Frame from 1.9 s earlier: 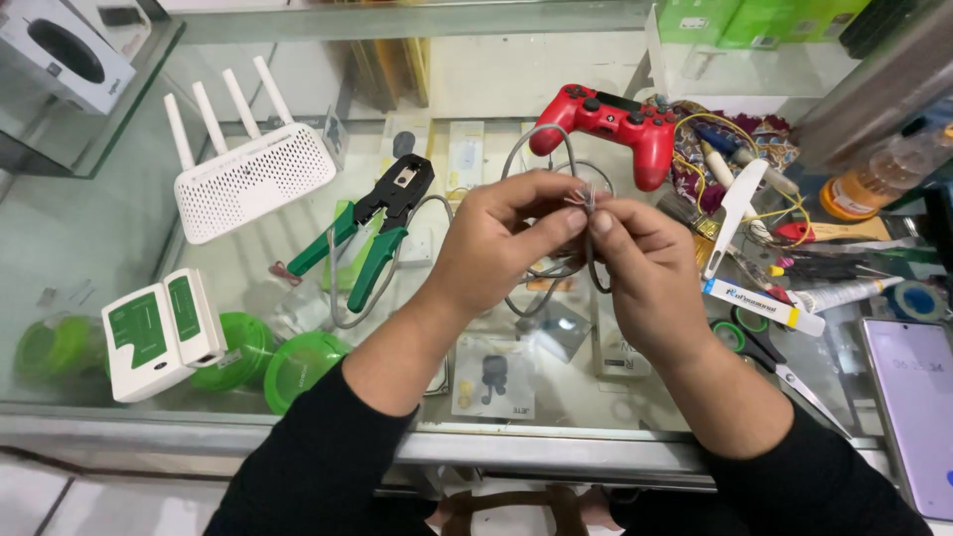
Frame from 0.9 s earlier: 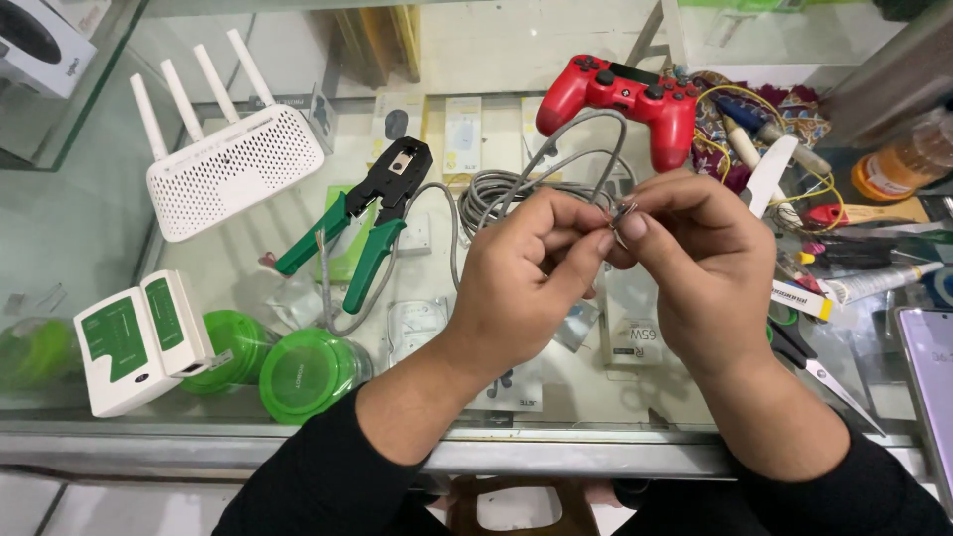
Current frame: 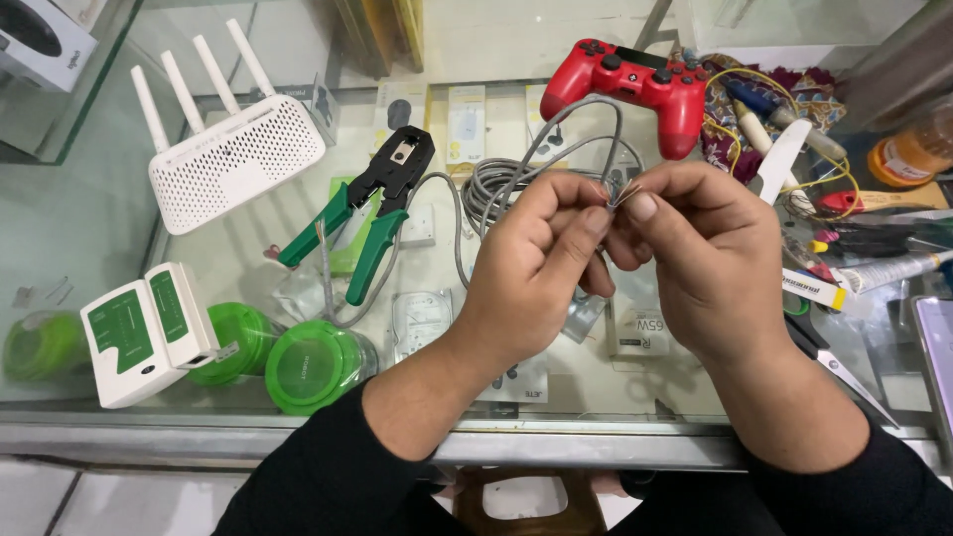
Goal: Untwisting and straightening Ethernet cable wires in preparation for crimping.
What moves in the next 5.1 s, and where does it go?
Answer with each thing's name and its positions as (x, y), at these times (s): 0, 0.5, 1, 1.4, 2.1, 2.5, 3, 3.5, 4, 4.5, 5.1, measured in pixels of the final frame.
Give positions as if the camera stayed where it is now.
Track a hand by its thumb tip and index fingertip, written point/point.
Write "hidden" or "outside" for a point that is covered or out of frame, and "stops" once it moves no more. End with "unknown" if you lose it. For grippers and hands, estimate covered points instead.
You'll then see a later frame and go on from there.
left hand: (600, 216)/(602, 206) (607, 228)/(611, 228) (613, 233)/(612, 234) (613, 230)/(615, 231) (603, 221)/(606, 222) (606, 225)/(610, 222) (603, 228)/(608, 226) (615, 241)/(612, 242) (603, 230)/(607, 227) (610, 238)/(613, 240) (602, 232)/(610, 229)
right hand: (637, 200)/(637, 197) (635, 204)/(649, 204) (638, 208)/(643, 211) (640, 208)/(648, 209) (648, 199)/(653, 195) (651, 202)/(652, 198) (648, 202)/(653, 203) (656, 215)/(655, 219) (648, 206)/(651, 209) (655, 211)/(656, 217) (657, 206)/(650, 208)

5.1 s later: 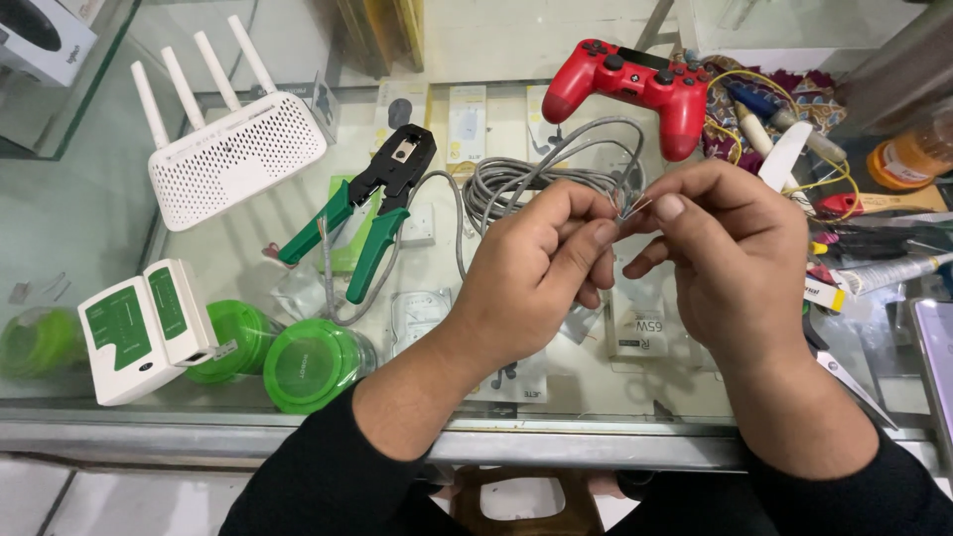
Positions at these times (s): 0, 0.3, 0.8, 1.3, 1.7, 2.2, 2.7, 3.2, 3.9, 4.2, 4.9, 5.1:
left hand: (605, 230)/(613, 227) (609, 231)/(611, 232) (610, 236)/(607, 237) (604, 231)/(606, 230) (610, 235)/(609, 235) (613, 243)/(612, 239) (615, 249)/(610, 244) (605, 236)/(602, 234) (605, 237)/(605, 231) (608, 239)/(607, 234) (612, 249)/(613, 245) (608, 241)/(607, 240)
right hand: (660, 204)/(653, 207) (651, 200)/(653, 211) (646, 203)/(648, 211) (651, 200)/(653, 211) (651, 203)/(654, 211) (656, 201)/(655, 207) (655, 204)/(646, 214) (649, 193)/(648, 206) (629, 216)/(643, 208) (640, 210)/(646, 209) (656, 219)/(653, 213) (654, 215)/(650, 210)

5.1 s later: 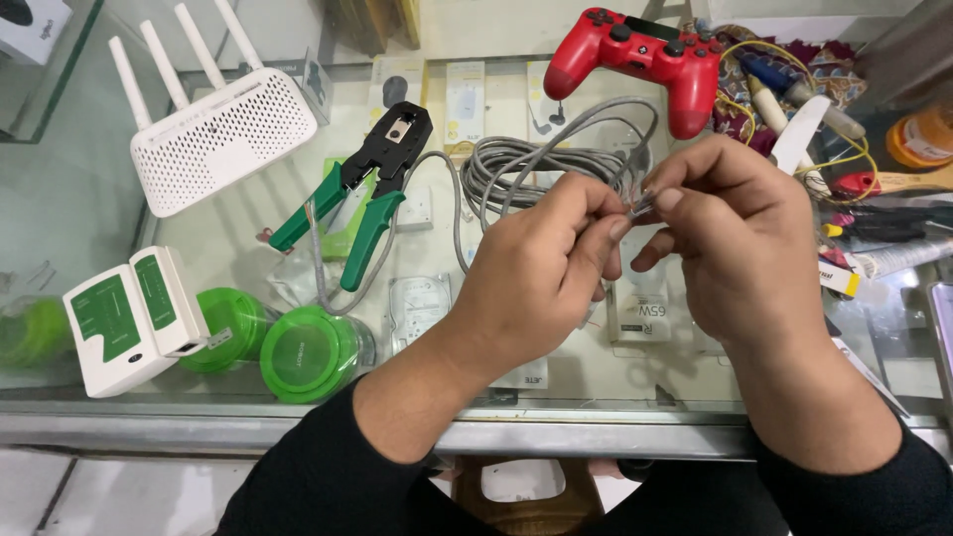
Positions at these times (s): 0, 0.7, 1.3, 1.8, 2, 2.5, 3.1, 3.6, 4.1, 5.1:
grey Ethernet cable: (536, 156) (537, 165) (531, 158) (531, 162) (543, 149) (562, 154) (539, 154) (541, 154) (544, 156) (607, 155)
left hand: (616, 226)/(614, 225) (605, 225)/(596, 221) (603, 212)/(596, 207) (611, 215)/(610, 207) (595, 201)/(612, 166) (579, 188)/(589, 183) (600, 205)/(612, 179) (585, 202)/(599, 198) (579, 201)/(589, 209) (595, 199)/(581, 129)
right hand: (664, 198)/(660, 192) (642, 200)/(639, 215) (638, 195)/(619, 169) (634, 184)/(620, 183) (648, 178)/(632, 189) (610, 210)/(605, 204) (606, 217)/(602, 223) (591, 225)/(590, 237) (587, 219)/(591, 227) (627, 195)/(634, 182)

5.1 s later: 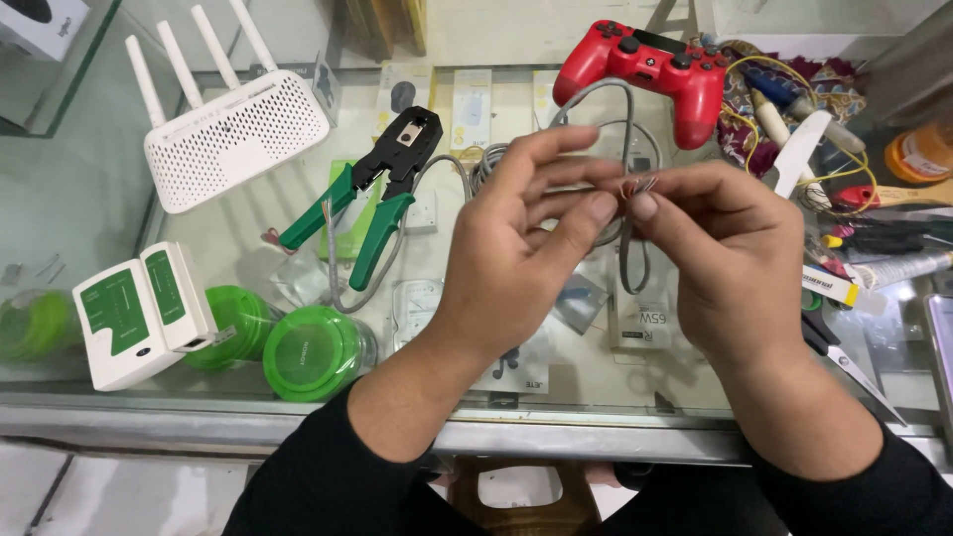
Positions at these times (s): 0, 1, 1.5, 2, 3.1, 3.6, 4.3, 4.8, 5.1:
grey Ethernet cable: (618, 164) (546, 171) (543, 170) (547, 167) (549, 166) (579, 163) (558, 164) (569, 165) (558, 161)
left hand: (608, 205)/(595, 138) (606, 247)/(578, 275) (616, 234)/(621, 263) (616, 234)/(627, 257) (642, 247)/(647, 263) (588, 213)/(591, 206) (592, 230)/(601, 226) (588, 238)/(583, 238) (605, 236)/(599, 219)
right hand: (636, 203)/(643, 190) (634, 217)/(650, 226) (660, 198)/(637, 194) (644, 204)/(639, 193) (635, 229)/(617, 211) (642, 216)/(635, 228) (619, 233)/(616, 245) (616, 249)/(618, 257) (629, 231)/(632, 225)

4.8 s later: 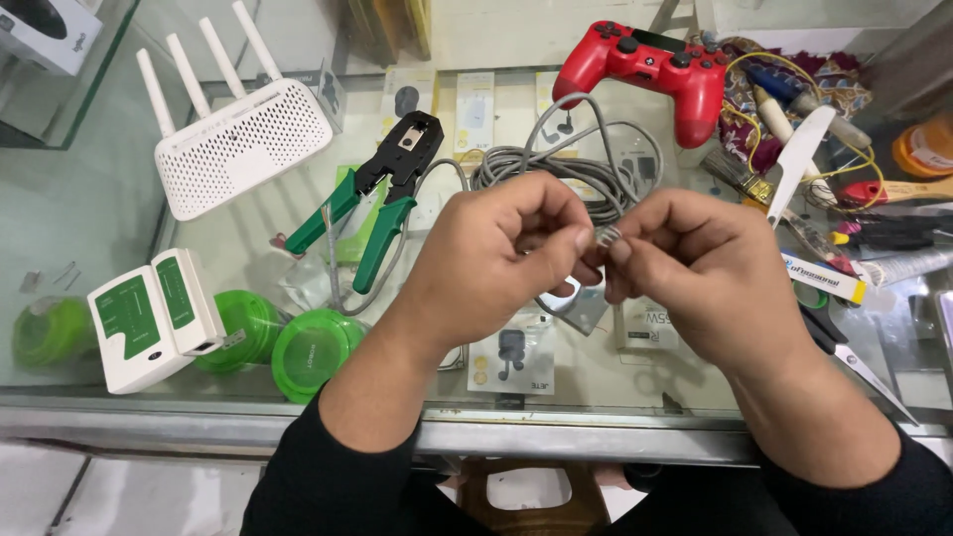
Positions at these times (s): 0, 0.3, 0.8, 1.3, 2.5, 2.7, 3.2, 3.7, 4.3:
grey Ethernet cable: (566, 167) (555, 163) (598, 171) (555, 167) (552, 174) (554, 174) (552, 172) (553, 168) (605, 179)
left hand: (586, 239)/(581, 238) (601, 236)/(596, 219) (597, 230)/(589, 185) (639, 267)/(618, 286) (624, 275)/(581, 298) (634, 275)/(606, 306) (629, 259)/(627, 273) (639, 264)/(629, 277) (575, 207)/(589, 176)
right hand: (616, 249)/(618, 257) (628, 231)/(631, 225) (615, 247)/(622, 236) (642, 230)/(662, 226) (651, 216)/(659, 215) (680, 212)/(659, 210) (649, 215)/(653, 210) (647, 206)/(633, 213) (631, 215)/(620, 222)

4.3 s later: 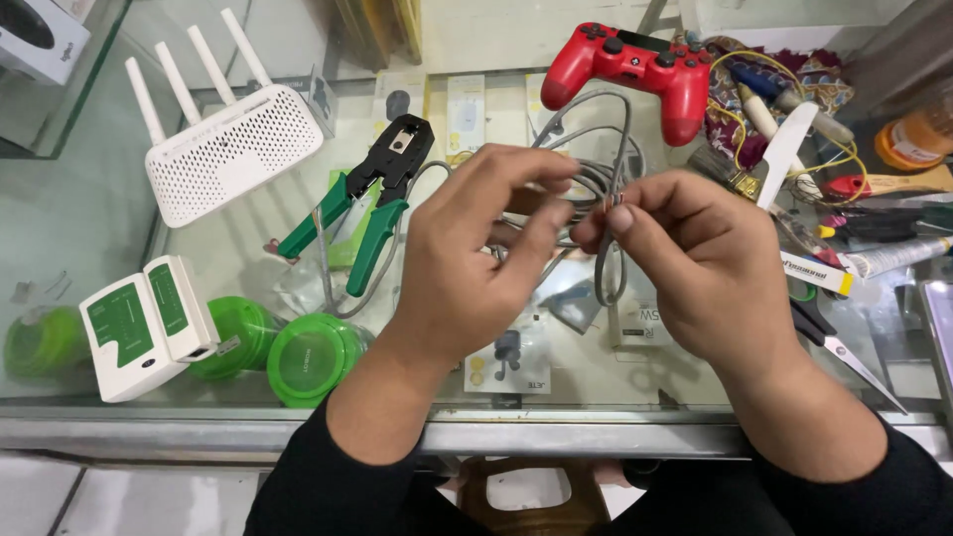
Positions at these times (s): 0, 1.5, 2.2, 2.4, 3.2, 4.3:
grey Ethernet cable: (590, 176) (540, 215) (542, 235) (552, 228) (557, 215) (518, 194)
green-handled crimping tool: (378, 179) (378, 179) (377, 190) (384, 181) (676, 187) (893, 416)
left hand: (559, 204)/(571, 173) (158, 196)/(176, 167) (392, 228)/(315, 178) (392, 267)/(320, 205) (613, 327)/(561, 165) (680, 424)/(676, 375)
right hand: (616, 211)/(606, 218) (657, 178)/(666, 191) (651, 203)/(665, 221) (684, 174)/(693, 193) (694, 210)/(700, 259) (703, 252)/(731, 208)

